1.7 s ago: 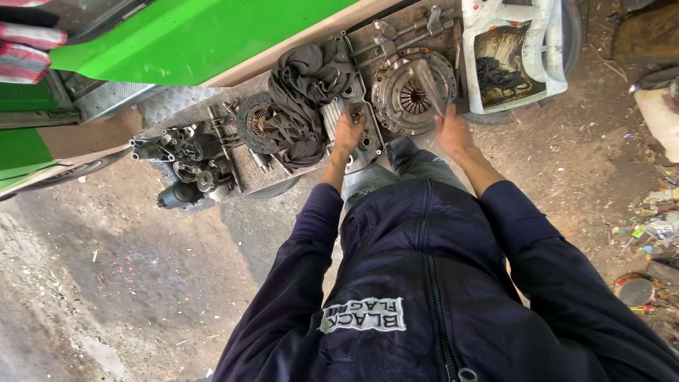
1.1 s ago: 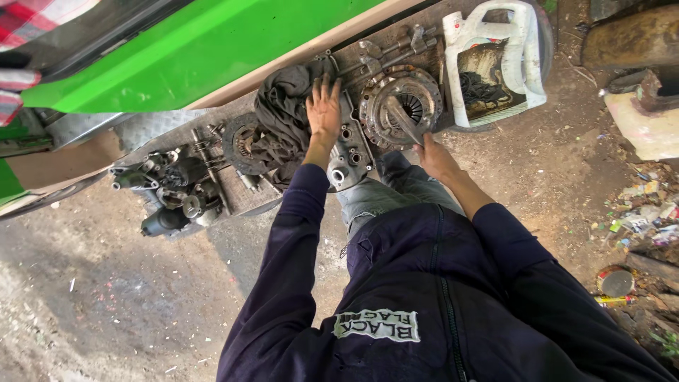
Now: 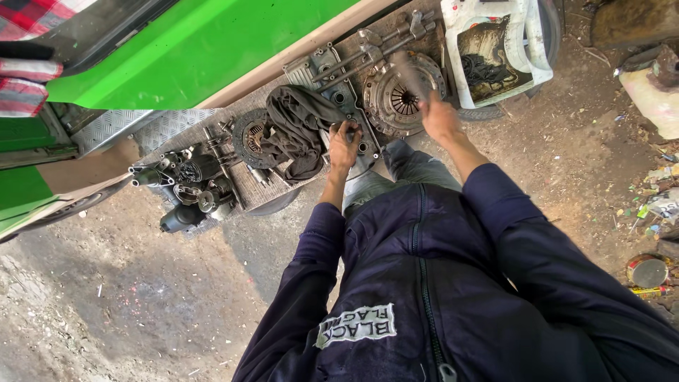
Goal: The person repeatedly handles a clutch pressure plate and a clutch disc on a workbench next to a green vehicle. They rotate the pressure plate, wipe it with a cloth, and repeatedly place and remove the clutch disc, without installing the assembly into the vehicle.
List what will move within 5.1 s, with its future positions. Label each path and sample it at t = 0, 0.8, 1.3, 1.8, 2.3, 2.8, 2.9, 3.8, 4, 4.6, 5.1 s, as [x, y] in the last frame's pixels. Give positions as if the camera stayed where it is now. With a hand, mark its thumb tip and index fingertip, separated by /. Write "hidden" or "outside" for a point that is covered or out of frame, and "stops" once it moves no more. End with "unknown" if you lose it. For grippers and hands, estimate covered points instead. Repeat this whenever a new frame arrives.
wire brush: [411, 79] [419, 79] [412, 86] [386, 79] [375, 87] [385, 88] [381, 97] [410, 90] [428, 74] [445, 76] [434, 99]
small metal part: [350, 132] [367, 122] [351, 140] [349, 142] [349, 145] [356, 144] [359, 143] [350, 148] [348, 146] stops
left hand: [361, 129]/[356, 121] [376, 125]/[373, 117] [358, 142]/[354, 135] [358, 145]/[354, 140] [359, 145]/[355, 139] [365, 143]/[362, 137] [365, 143]/[361, 138] [357, 150]/[352, 141] stops
right hand: [424, 99]/[431, 104] [425, 105]/[433, 105] [421, 108]/[430, 103] [407, 97]/[408, 91] [396, 95]/[396, 85] [405, 103]/[409, 100] [403, 107]/[410, 106] [420, 110]/[429, 103] [432, 92]/[444, 88] [445, 96]/[452, 98] [434, 120]/[443, 118]

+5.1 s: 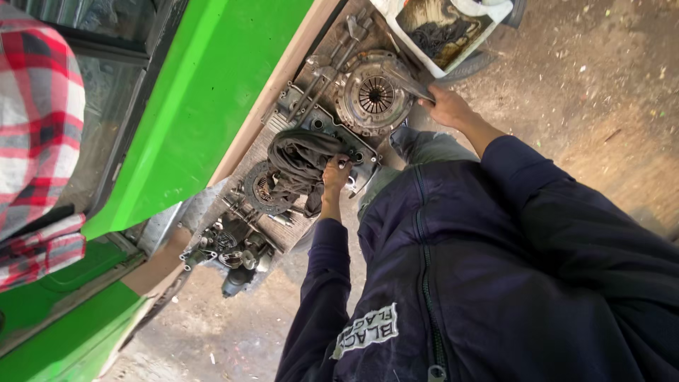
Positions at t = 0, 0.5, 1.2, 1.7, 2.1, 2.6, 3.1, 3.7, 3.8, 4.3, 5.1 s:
wire brush: [408, 85] [404, 90] [383, 108] [376, 117] [374, 104] [380, 106] [376, 107] [384, 85] [377, 93] [376, 127] [370, 98]
right hand: [417, 105]/[426, 98] [422, 111]/[429, 97] [407, 117]/[415, 111] [401, 122]/[409, 111] [392, 118]/[400, 110] [398, 121]/[405, 108] [398, 118]/[403, 103] [402, 103]/[410, 91] [400, 111]/[405, 96] [396, 138]/[404, 118] [394, 111]/[404, 97]

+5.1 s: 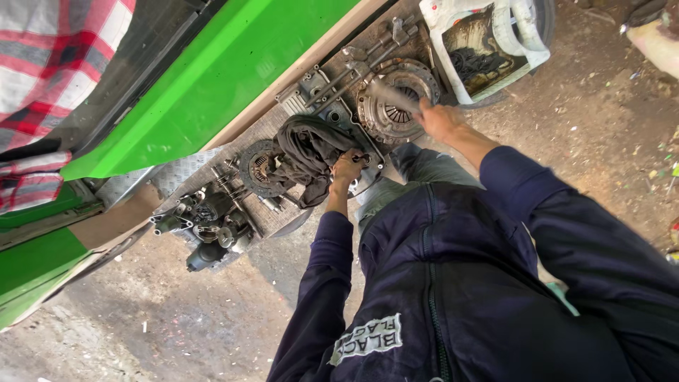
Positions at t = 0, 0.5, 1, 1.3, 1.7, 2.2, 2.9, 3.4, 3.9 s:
wire brush: [396, 98] [412, 108] [414, 119] [432, 121] [417, 121] [424, 119] [425, 114] [435, 107] [422, 114]
small metal part: [359, 158] [357, 158] [352, 159] [348, 161] [345, 163] [338, 158] [352, 160] [353, 154] [354, 153]
left hand: [365, 159]/[360, 151] [366, 160]/[361, 152] [363, 160]/[360, 152] [359, 163]/[356, 155] [354, 165]/[349, 156] [349, 157]/[342, 153] [362, 157]/[354, 153] [361, 154]/[354, 148] [360, 152]/[352, 148]
right hand: [416, 115]/[428, 105] [427, 129]/[439, 121] [427, 140]/[439, 138] [436, 146]/[447, 141] [432, 141]/[442, 134] [429, 144]/[437, 138] [438, 134]/[446, 134] [445, 128]/[451, 126] [436, 130]/[441, 130]

